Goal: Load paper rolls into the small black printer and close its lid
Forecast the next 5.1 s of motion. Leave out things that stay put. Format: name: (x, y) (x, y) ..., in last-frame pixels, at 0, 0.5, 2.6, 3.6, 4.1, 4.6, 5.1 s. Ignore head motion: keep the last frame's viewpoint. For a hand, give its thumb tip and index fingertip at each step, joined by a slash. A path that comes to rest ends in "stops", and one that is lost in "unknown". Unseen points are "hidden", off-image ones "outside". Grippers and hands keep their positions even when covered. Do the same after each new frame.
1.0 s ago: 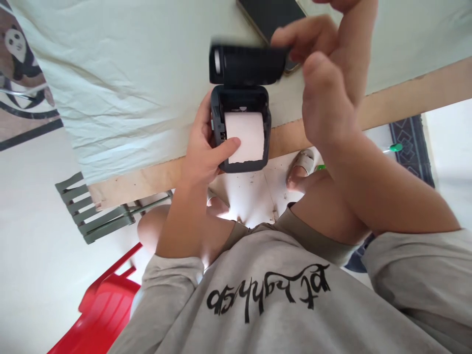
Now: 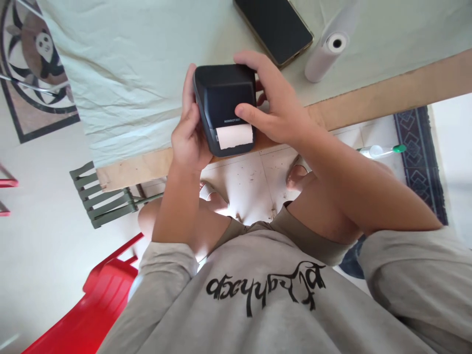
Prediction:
small black printer: (226, 109) (223, 106) (224, 99) (224, 101) (225, 102) (225, 102) (220, 108)
paper roll with wide black core: (235, 136) (229, 134) hidden (384, 22) stops
paper roll with narrow core: (324, 57) (324, 57) (324, 57) (320, 49) (299, 67) (279, 57) (227, 89)
left hand: (196, 96)/(198, 66) (186, 87)/(212, 92) (198, 88)/(217, 86) (199, 91)/(217, 88) (200, 89)/(218, 87) (202, 89)/(218, 88) (197, 93)/(213, 87)
right hand: (236, 106)/(231, 61) (237, 125)/(228, 56) unknown

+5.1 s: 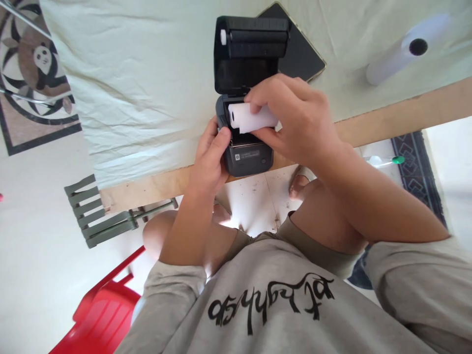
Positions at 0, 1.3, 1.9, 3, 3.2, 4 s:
paper roll with narrow core: (252, 117) (255, 157) (255, 160) (252, 157) stops
black smartphone: (296, 49) (296, 49) (296, 49) (286, 63) (287, 68) (290, 68)
left hand: (224, 122)/(237, 115) (252, 154)/(238, 117) (242, 141)/(234, 120) (239, 146)/(233, 119) stops
right hand: (261, 122)/(250, 117) (264, 124)/(259, 90) (300, 68)/(275, 60) (302, 87)/(303, 44) (309, 83)/(307, 42) (310, 92)/(307, 50)

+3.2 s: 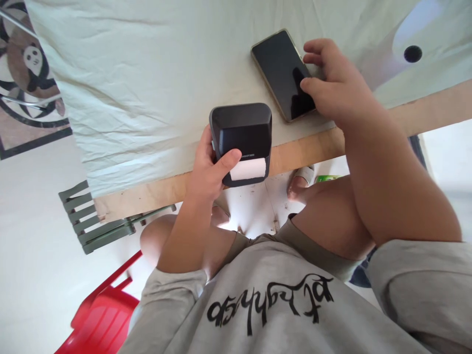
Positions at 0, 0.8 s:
right hand: (306, 89)/(303, 48) (307, 99)/(303, 56)

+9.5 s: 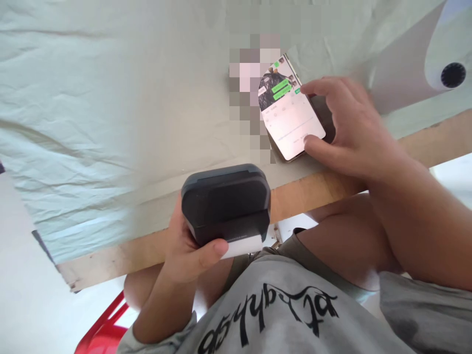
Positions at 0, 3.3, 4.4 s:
small black printer: hidden (231, 209) (226, 218)
paper roll with narrow core: hidden (240, 227) (241, 190)
black smartphone: (288, 103) (302, 99) (302, 99)
right hand: (310, 139)/(298, 95) (305, 150)/(282, 105) (244, 192)/(241, 185)

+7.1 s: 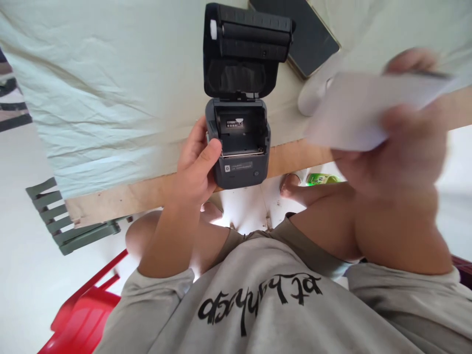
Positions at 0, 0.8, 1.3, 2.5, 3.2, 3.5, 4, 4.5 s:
small black printer: (238, 139) (237, 141) (239, 140) (235, 143) (240, 146) (237, 147) (237, 146) (232, 146)
paper roll with wide black core: (380, 108) (292, 127) (305, 125) (235, 156) (244, 177) (241, 181) (241, 182) (232, 182)
left hand: (217, 138)/(225, 114) (217, 138)/(224, 117) (217, 138)/(224, 117) (235, 159)/(222, 121) (237, 176)/(225, 123) (231, 155)/(222, 123) (195, 128)/(221, 111) (191, 126)/(218, 130)
right hand: (404, 108)/(380, 78) (291, 126)/(286, 112) (293, 129)/(293, 95) (252, 187)/(258, 178) (252, 150)/(250, 105) (246, 158)/(244, 103) (249, 157)/(247, 104) (248, 171)/(246, 101)

